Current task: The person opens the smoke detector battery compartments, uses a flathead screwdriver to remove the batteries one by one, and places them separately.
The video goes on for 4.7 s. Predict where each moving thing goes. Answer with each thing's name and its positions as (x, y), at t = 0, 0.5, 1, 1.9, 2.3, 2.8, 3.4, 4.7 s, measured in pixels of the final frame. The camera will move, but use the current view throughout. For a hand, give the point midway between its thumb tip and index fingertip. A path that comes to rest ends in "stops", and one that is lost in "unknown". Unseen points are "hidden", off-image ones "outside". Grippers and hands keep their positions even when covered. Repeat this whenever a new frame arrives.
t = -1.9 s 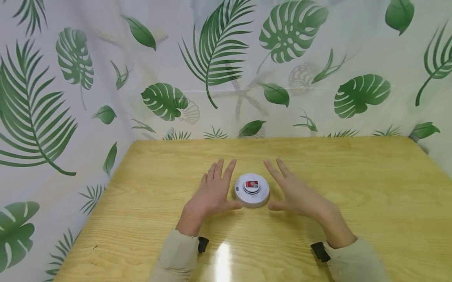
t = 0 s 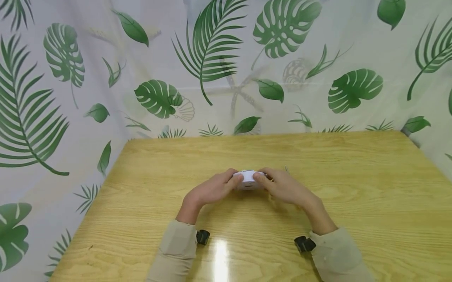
white round smoke detector: (248, 180) (249, 189) (250, 189) (248, 182) (249, 187) stops
left hand: (248, 175) (251, 185) (251, 184) (247, 179) (245, 180) (245, 178) (245, 176) (249, 181)
right hand: (259, 174) (259, 181) (261, 186) (259, 173) (262, 175) (262, 178) (264, 175) (263, 173)

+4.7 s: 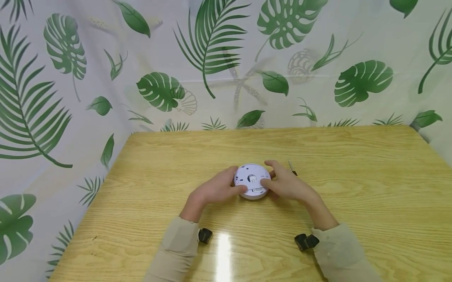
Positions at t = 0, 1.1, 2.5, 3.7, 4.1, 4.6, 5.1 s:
white mounting plate: (252, 179) (251, 178) (250, 177) (251, 179) (252, 179) (254, 174) (281, 158)
right hand: (266, 169) (263, 170) (255, 172) (255, 175) (256, 175) (261, 166) (287, 153)

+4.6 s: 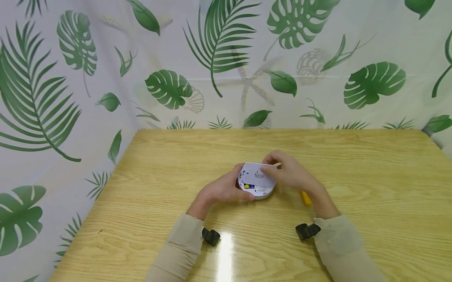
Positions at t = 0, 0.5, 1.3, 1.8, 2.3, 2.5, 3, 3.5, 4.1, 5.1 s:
white mounting plate: (259, 174) (287, 159) (283, 165) (281, 165) stops
yellow-handled screwdriver: (305, 195) (305, 195) (305, 195) (305, 195) (305, 195) (305, 195) (306, 188) (307, 189) (307, 187) (298, 143)
left hand: (258, 177) (256, 176) (256, 176) (256, 175) (255, 175) stops
right hand: (267, 166) (294, 154) (289, 167) (287, 170) (286, 165) (288, 166) (301, 176) (301, 177) (301, 177) (293, 146)

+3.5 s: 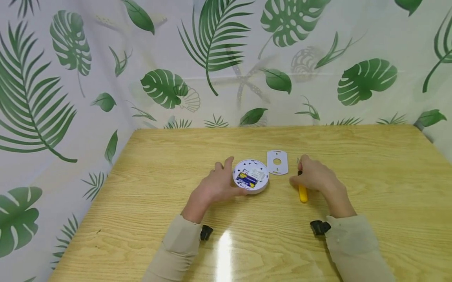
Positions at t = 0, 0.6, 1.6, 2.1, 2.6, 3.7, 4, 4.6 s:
yellow-handled screwdriver: (302, 184) (302, 183) (292, 140) (279, 157) (273, 168) (284, 165) (283, 163) (279, 163)
right hand: (297, 174) (297, 174) (289, 143) (274, 162) (271, 174) (274, 170) stops

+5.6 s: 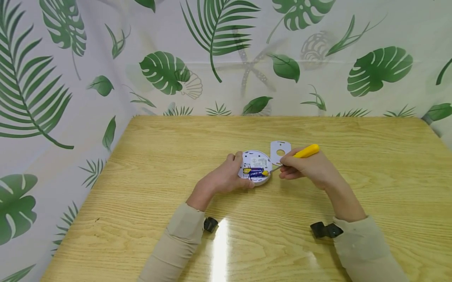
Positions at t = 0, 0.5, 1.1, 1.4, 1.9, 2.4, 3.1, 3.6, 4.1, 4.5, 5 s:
yellow-handled screwdriver: (297, 157) (294, 158) (294, 158) (297, 156) (299, 156) (298, 156) (298, 156) (291, 158) (288, 159) (285, 153) (293, 150)
blue and yellow battery: (257, 174) (257, 174) (257, 174) (258, 173) (262, 170) (262, 159) (254, 158) stops

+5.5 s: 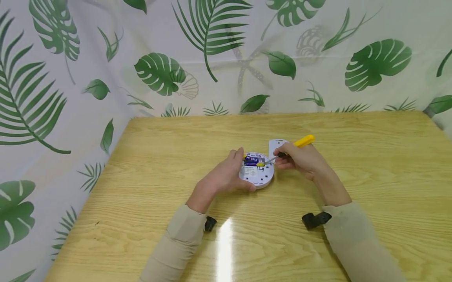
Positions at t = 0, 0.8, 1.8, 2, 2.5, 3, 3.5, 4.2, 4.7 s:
yellow-handled screwdriver: (291, 149) (289, 148) (291, 152) (275, 151) (291, 150) (289, 148) (291, 150) (294, 148) (312, 139)
right hand: (277, 151) (275, 151) (277, 152) (271, 155) (279, 150) (277, 150) (277, 150) (282, 147) (296, 137)

